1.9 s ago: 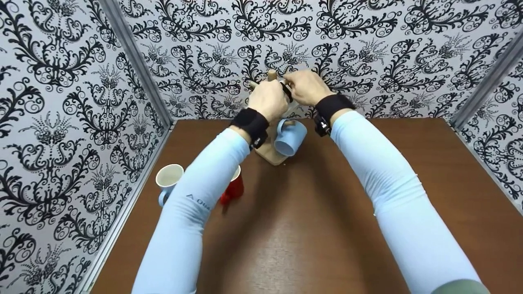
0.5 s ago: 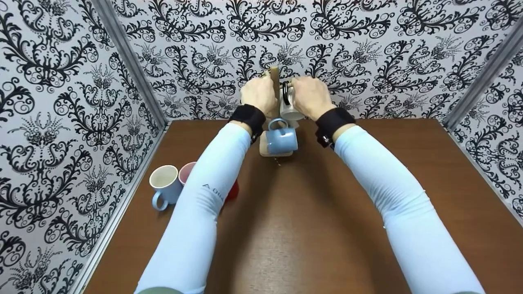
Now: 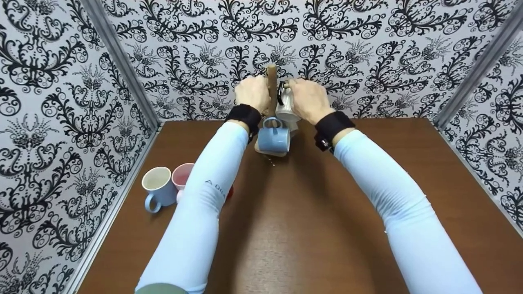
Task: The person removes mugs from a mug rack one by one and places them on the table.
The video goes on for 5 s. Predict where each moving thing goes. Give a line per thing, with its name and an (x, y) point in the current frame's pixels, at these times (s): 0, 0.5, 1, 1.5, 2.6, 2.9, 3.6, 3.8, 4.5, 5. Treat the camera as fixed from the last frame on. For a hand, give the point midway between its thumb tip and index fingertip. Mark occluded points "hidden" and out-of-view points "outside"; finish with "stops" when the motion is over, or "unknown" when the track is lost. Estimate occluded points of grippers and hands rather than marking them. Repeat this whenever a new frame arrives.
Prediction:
white mug with black handle: (288, 105) (291, 103) (292, 103) (292, 103) (296, 105) (300, 101) (305, 98) (305, 97) (310, 95) (311, 102)
left hand: (268, 92) (269, 94) (279, 126) (293, 200) (289, 235) (289, 235) (293, 240) (293, 241) (294, 240) (294, 234)
right hand: (292, 87) (303, 89) (310, 94) (297, 100) (294, 101) (298, 97) (308, 92) (309, 91) (313, 89) (312, 94)

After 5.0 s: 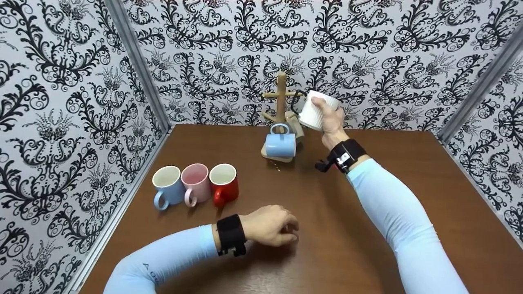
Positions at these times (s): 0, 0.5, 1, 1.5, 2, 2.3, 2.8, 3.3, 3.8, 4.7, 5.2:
white mug with black handle: (318, 110) (316, 118) (316, 126) (316, 132) (315, 140) (315, 143) (311, 153) (308, 160) (304, 167) (299, 178) (297, 180)
left hand: (296, 236) (295, 229) (295, 226) (295, 223) (293, 215) (293, 209) (288, 186) (285, 174) (288, 174) (282, 187) (282, 190)
right hand: (319, 102) (316, 109) (316, 117) (316, 124) (314, 132) (314, 136) (310, 146) (306, 155) (302, 163) (295, 174) (293, 176)

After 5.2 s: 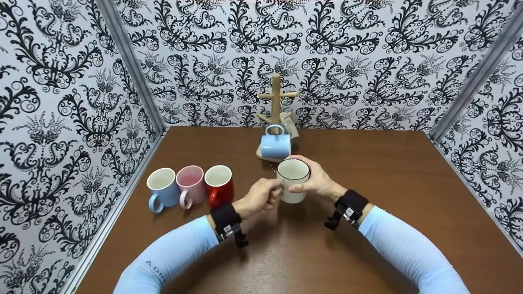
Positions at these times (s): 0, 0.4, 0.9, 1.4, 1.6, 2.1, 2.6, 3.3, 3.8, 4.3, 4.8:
white mug with black handle: (293, 180) (292, 183) (293, 184) (287, 182) (282, 180) (272, 176) (264, 177) (257, 180) (251, 182) stops
left hand: (277, 190) (277, 195) (279, 198) (275, 197) (271, 196) (263, 194) (259, 195) (252, 199) (247, 200) stops
right hand: (289, 176) (289, 181) (291, 185) (298, 185) (299, 186) (306, 190) (308, 192) (312, 197) stops

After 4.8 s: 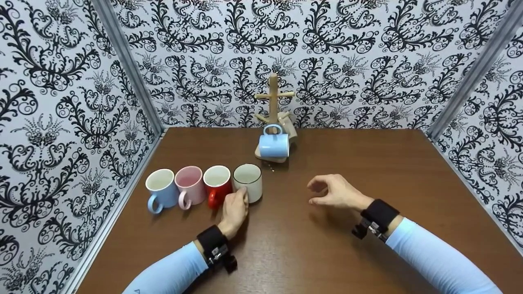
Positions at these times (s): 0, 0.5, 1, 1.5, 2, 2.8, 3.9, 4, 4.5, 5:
left hand: (245, 199) (245, 199) (245, 199) (246, 201) (250, 201) (244, 205) (261, 220) (263, 223) (268, 236) (272, 242)
right hand: (310, 198) (309, 199) (309, 200) (309, 201) (308, 201) (309, 200) (312, 182) (311, 180) (309, 162) (303, 150)

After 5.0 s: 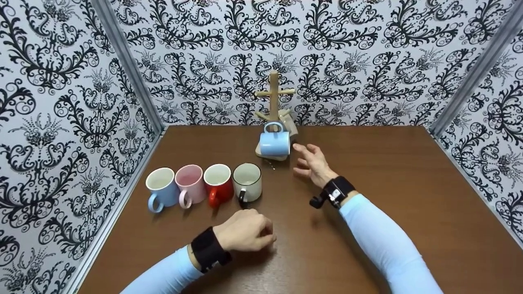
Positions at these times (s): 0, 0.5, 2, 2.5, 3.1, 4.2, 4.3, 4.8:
light blue mug: (275, 144) (275, 144) (280, 143) (285, 141) (291, 136) (295, 135) (296, 135) (300, 136)
left hand: (273, 241) (275, 243) (273, 241) (273, 241) (273, 239) (276, 237) (277, 236) (279, 228)
right hand: (304, 148) (301, 145) (289, 142) (294, 138) (299, 129) (296, 127) (298, 127) (300, 127)

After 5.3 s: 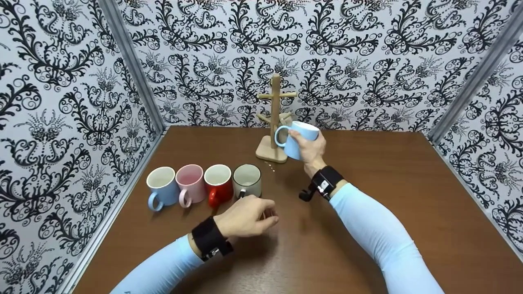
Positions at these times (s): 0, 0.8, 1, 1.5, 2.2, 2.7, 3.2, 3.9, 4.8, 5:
light blue mug: (300, 141) (301, 151) (301, 154) (299, 163) (297, 175) (293, 181) (290, 186) (286, 191) (287, 197) (288, 197)
left hand: (277, 222) (274, 206) (273, 201) (272, 193) (272, 191) (273, 191) (275, 198) (268, 201) stops
right hand: (300, 131) (299, 142) (299, 144) (296, 154) (294, 166) (290, 172) (286, 177) (280, 184) (281, 193) (282, 195)

